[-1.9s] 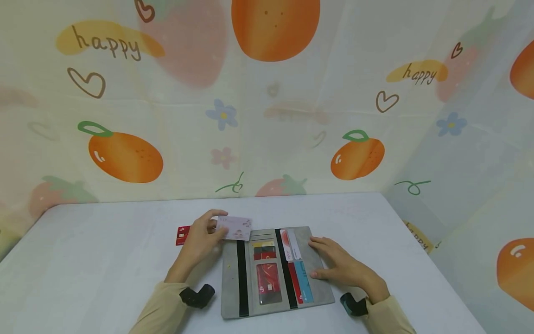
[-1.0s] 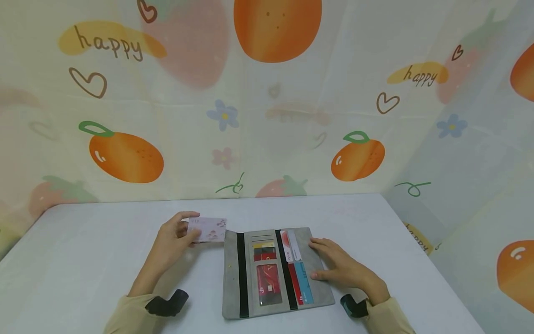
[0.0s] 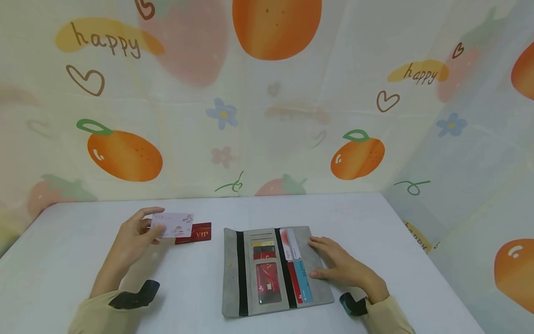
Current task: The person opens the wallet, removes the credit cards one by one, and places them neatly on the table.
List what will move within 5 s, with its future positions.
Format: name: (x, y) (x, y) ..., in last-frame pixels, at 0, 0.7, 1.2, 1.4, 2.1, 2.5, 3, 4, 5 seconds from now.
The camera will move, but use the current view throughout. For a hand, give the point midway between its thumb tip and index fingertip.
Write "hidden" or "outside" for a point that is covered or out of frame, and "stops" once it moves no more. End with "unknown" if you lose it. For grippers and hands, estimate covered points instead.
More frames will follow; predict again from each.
pale pink floral card: (171, 225) (155, 228) (152, 232) (151, 233) stops
left hand: (162, 218) (145, 219) (139, 224) (137, 225) (133, 228) (134, 228) (134, 229) (147, 219) (169, 216)

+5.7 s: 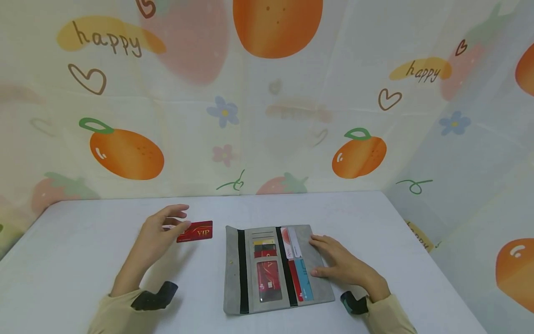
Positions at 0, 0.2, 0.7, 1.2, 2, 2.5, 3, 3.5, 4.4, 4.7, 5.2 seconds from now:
left hand: (186, 214) (191, 215) (210, 221) (233, 223) (252, 233) (253, 236) (254, 240) stops

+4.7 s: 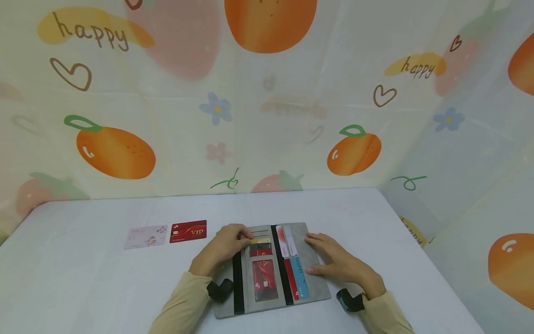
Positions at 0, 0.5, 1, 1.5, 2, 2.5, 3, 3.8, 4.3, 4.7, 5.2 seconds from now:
left hand: (248, 240) (247, 240) (247, 241) (246, 240) (246, 240) (245, 237) (245, 236) (246, 239) (243, 230) (241, 226) (239, 223)

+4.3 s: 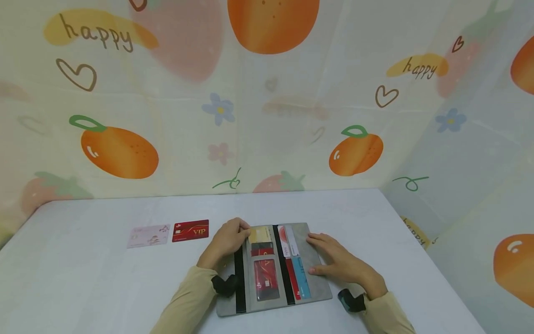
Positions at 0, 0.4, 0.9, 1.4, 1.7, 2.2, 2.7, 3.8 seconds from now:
yellow-gold card: (259, 235) (258, 233) (257, 231) (256, 230) (256, 230) (255, 230) (251, 227) (239, 231)
left hand: (245, 230) (243, 226) (241, 223) (240, 222) (246, 222) (248, 222) (241, 218) (230, 222)

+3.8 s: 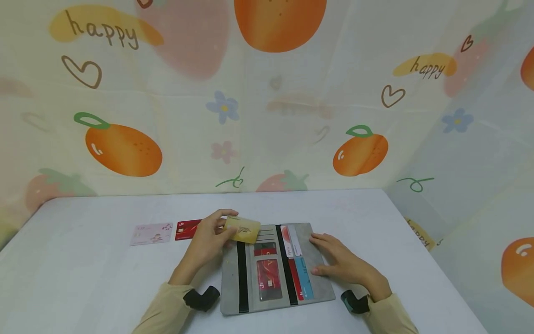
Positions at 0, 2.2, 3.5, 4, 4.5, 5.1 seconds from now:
yellow-gold card: (242, 230) (161, 218) (116, 225) (104, 231) (104, 237) (106, 237)
left hand: (233, 222) (151, 209) (106, 214) (91, 220) (82, 229) (83, 231)

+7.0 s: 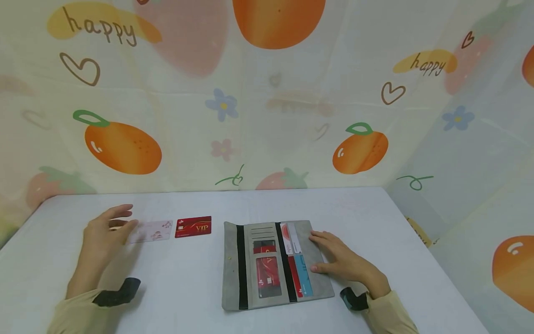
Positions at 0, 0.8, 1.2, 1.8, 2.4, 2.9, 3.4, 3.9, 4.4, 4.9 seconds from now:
left hand: (132, 214) (162, 214) (176, 216) (192, 219) (211, 225) (225, 227) (242, 226) (252, 229) (255, 236) (256, 241)

